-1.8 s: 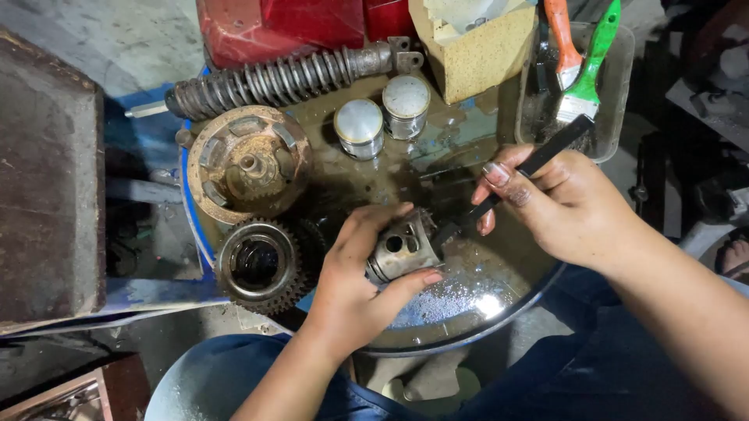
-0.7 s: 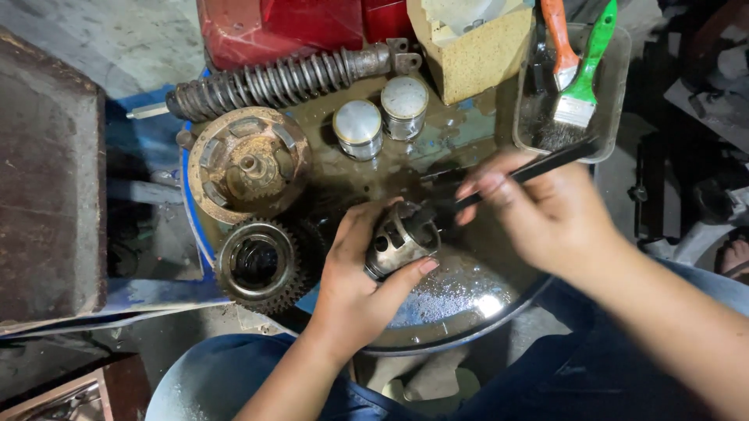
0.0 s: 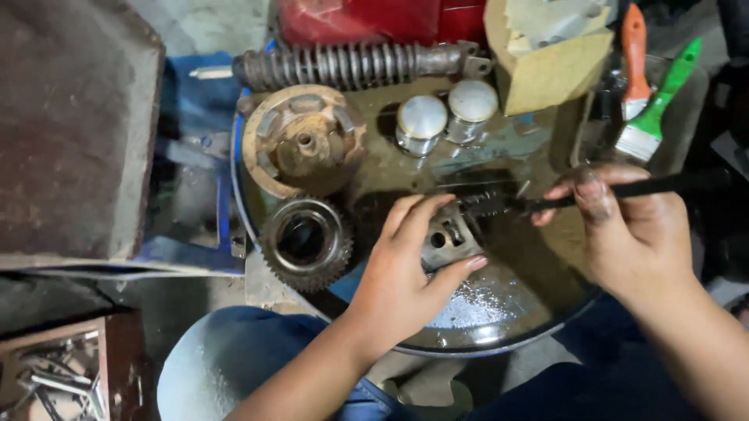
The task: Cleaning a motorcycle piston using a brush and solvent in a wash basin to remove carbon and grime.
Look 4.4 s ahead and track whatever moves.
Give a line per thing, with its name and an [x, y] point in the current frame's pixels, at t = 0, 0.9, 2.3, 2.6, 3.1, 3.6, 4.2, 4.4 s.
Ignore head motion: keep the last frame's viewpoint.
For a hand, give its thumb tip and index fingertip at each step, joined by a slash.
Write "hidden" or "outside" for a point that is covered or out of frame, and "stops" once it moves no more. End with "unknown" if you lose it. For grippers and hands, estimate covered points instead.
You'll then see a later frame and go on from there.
dirty metal piston: [447, 240] [463, 267] [459, 257] [465, 263] [468, 262] [456, 262] stops
black long-handled scrub brush: [591, 196] [665, 195] [526, 260] [527, 255] [523, 236] [515, 232] [521, 221] [524, 215]
left hand: [478, 259]/[451, 200] [473, 275]/[458, 241] [473, 280]/[454, 225] [470, 289]/[462, 227] [468, 282]/[467, 227] [462, 282]/[464, 219] stops
right hand: [579, 184]/[555, 197] [679, 190]/[641, 189] [495, 270]/[485, 264] [495, 273]/[486, 250] [536, 226]/[512, 225] [522, 217]/[500, 227] [535, 201]/[521, 215] [537, 194]/[523, 207]

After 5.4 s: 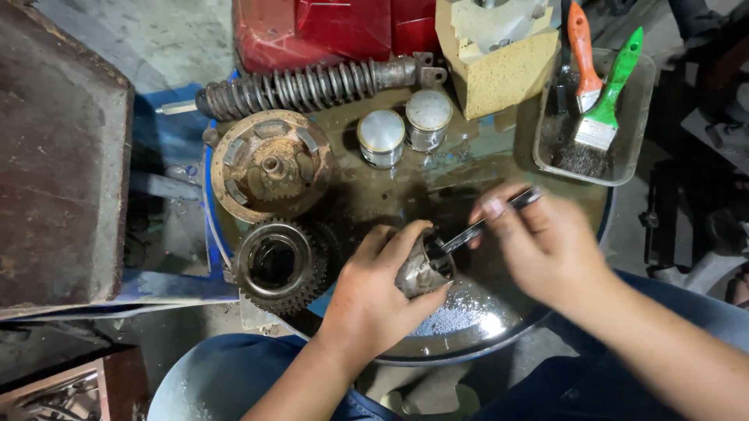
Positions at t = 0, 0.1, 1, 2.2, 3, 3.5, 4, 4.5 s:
dirty metal piston: [424, 265] [425, 265] [431, 274] [432, 270] [444, 282] [483, 333] [449, 260] [428, 250]
black long-handled scrub brush: [479, 227] [493, 217] [476, 241] [501, 225] [509, 243] [569, 277] [536, 213] [510, 199]
left hand: [447, 287]/[428, 225] [449, 285]/[430, 224] [460, 293]/[433, 228] [458, 293]/[437, 226] [476, 308]/[452, 228] [521, 369]/[496, 266] [485, 298]/[462, 193] [459, 281]/[442, 192]
right hand: [485, 209]/[476, 220] [516, 186]/[500, 205] [478, 220]/[467, 236] [516, 201]/[500, 218] [522, 216]/[506, 233] [599, 244]/[566, 259] [551, 193]/[544, 207] [525, 172]/[506, 186]

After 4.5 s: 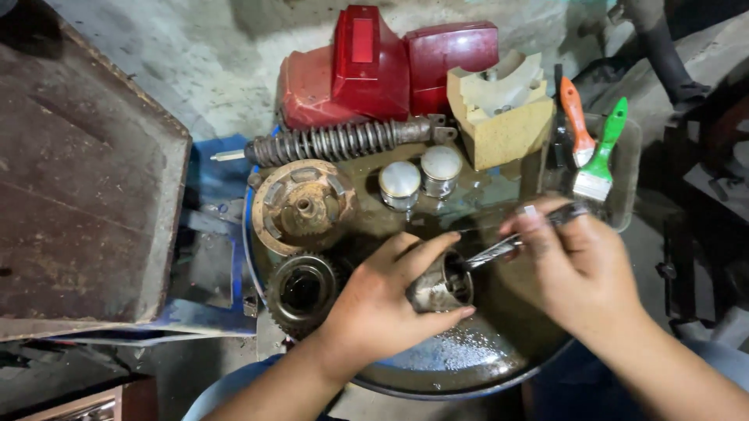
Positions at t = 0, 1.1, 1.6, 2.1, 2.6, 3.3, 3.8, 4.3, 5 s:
dirty metal piston: [440, 284] [440, 289] [436, 299] [436, 297] [431, 297] stops
black long-handled scrub brush: [513, 242] [521, 269] [488, 274] [516, 268] [492, 268] [522, 257] [490, 271] [495, 264] [482, 274]
left hand: [468, 314]/[452, 234] [453, 314]/[450, 245] [460, 324]/[448, 253] [467, 323]/[450, 247] [463, 322]/[448, 248] [467, 327]/[450, 250] [462, 321]/[448, 248] [460, 317]/[443, 246] [458, 322]/[438, 251]
right hand: [524, 219]/[509, 231] [543, 258]/[528, 258] [497, 263]/[482, 268] [534, 254]/[513, 250] [509, 253]/[491, 263] [539, 246]/[529, 245] [502, 263]/[493, 271] [511, 261]/[498, 259] [488, 265]/[484, 265]

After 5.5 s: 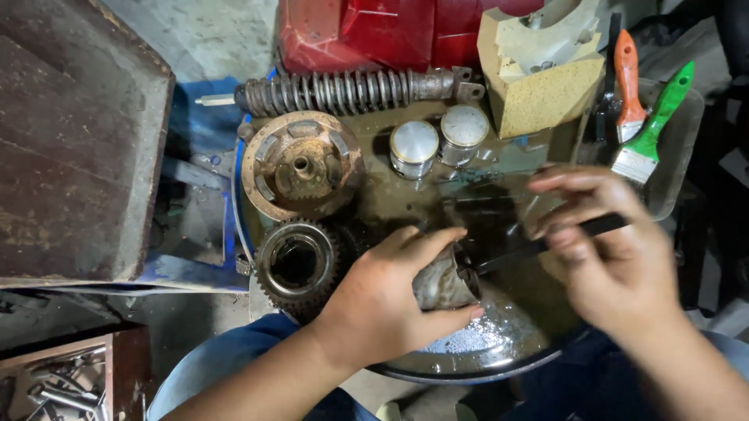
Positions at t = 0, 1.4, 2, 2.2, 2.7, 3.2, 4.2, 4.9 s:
black long-handled scrub brush: [536, 247] [524, 259] [553, 252] [516, 264] [536, 262] [564, 254] [508, 267] [539, 250]
right hand: [559, 226]/[552, 232] [544, 246]/[530, 250] [584, 237]/[563, 244] [529, 263]/[515, 258] [549, 260]/[542, 254] [590, 250]/[570, 245] [519, 264]/[506, 260] [566, 232]/[556, 246]

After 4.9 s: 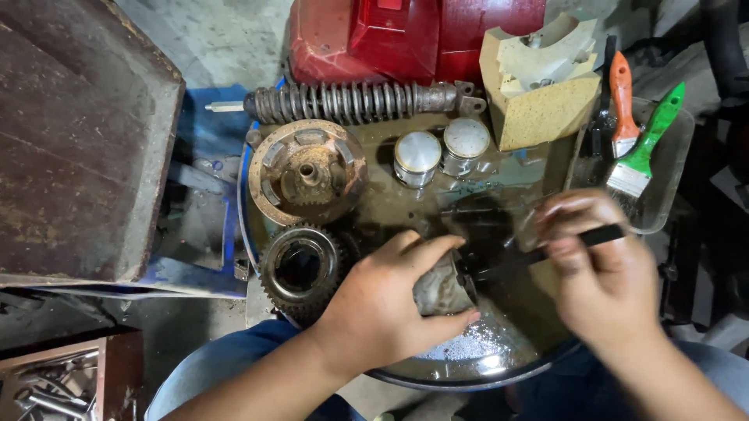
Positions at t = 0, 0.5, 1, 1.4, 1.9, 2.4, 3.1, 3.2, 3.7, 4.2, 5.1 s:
dirty metal piston: [442, 287] [445, 292] [449, 299] [447, 297] [453, 299] [454, 303] [452, 298] [451, 297] stops
black long-handled scrub brush: [536, 255] [509, 270] [514, 271] [517, 269] [549, 263] [568, 255] [535, 265] [567, 255] [555, 254] [517, 270] [529, 248]
left hand: [475, 319]/[461, 240] [477, 323]/[463, 247] [482, 332]/[469, 254] [480, 331]/[468, 249] [487, 334]/[479, 248] [489, 338]/[478, 257] [484, 333]/[474, 253] [485, 333]/[473, 250] [485, 332]/[470, 250] [480, 330]/[466, 249] [480, 328]/[466, 251]
right hand: [562, 238]/[552, 252] [519, 261]/[514, 259] [525, 261]/[517, 259] [529, 257]/[520, 260] [574, 247]/[558, 254] [597, 229]/[579, 247] [556, 239]/[544, 253] [598, 231]/[584, 246] [577, 224]/[564, 237] [526, 257]/[520, 268] [532, 227]/[571, 196]

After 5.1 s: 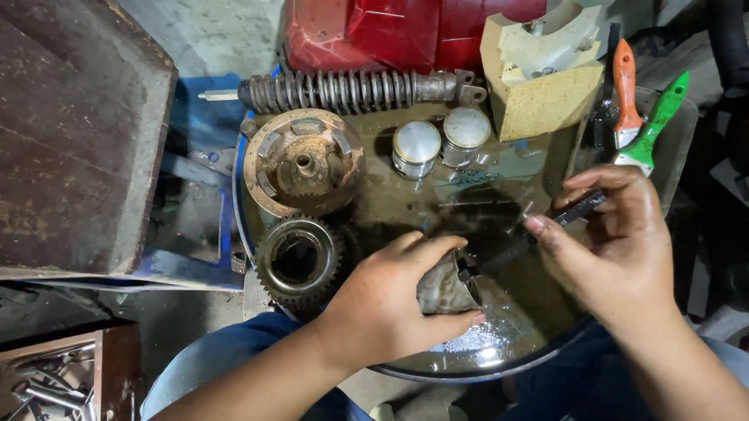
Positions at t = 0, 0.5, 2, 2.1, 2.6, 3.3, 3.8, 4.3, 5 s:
dirty metal piston: [447, 284] [451, 297] [458, 299] [458, 301] [456, 297] [454, 287] [445, 283] [420, 261] [425, 252]
black long-handled scrub brush: [529, 240] [481, 278] [526, 268] [496, 281] hidden hidden hidden [581, 214] [615, 215]
left hand: [479, 320]/[466, 242] [480, 332]/[470, 267] [495, 334]/[478, 258] [492, 335]/[474, 254] [466, 332]/[473, 252] [455, 321]/[471, 242] [448, 317]/[458, 236] [456, 299]/[418, 222] [457, 287]/[420, 226]
right hand: [532, 218]/[573, 186] [479, 259]/[512, 267] [541, 221]/[576, 264] [513, 246]/[533, 271] [495, 239]/[522, 275] [498, 239]/[520, 269] [487, 239]/[510, 269] [603, 178]/[621, 215] [636, 178]/[664, 234]

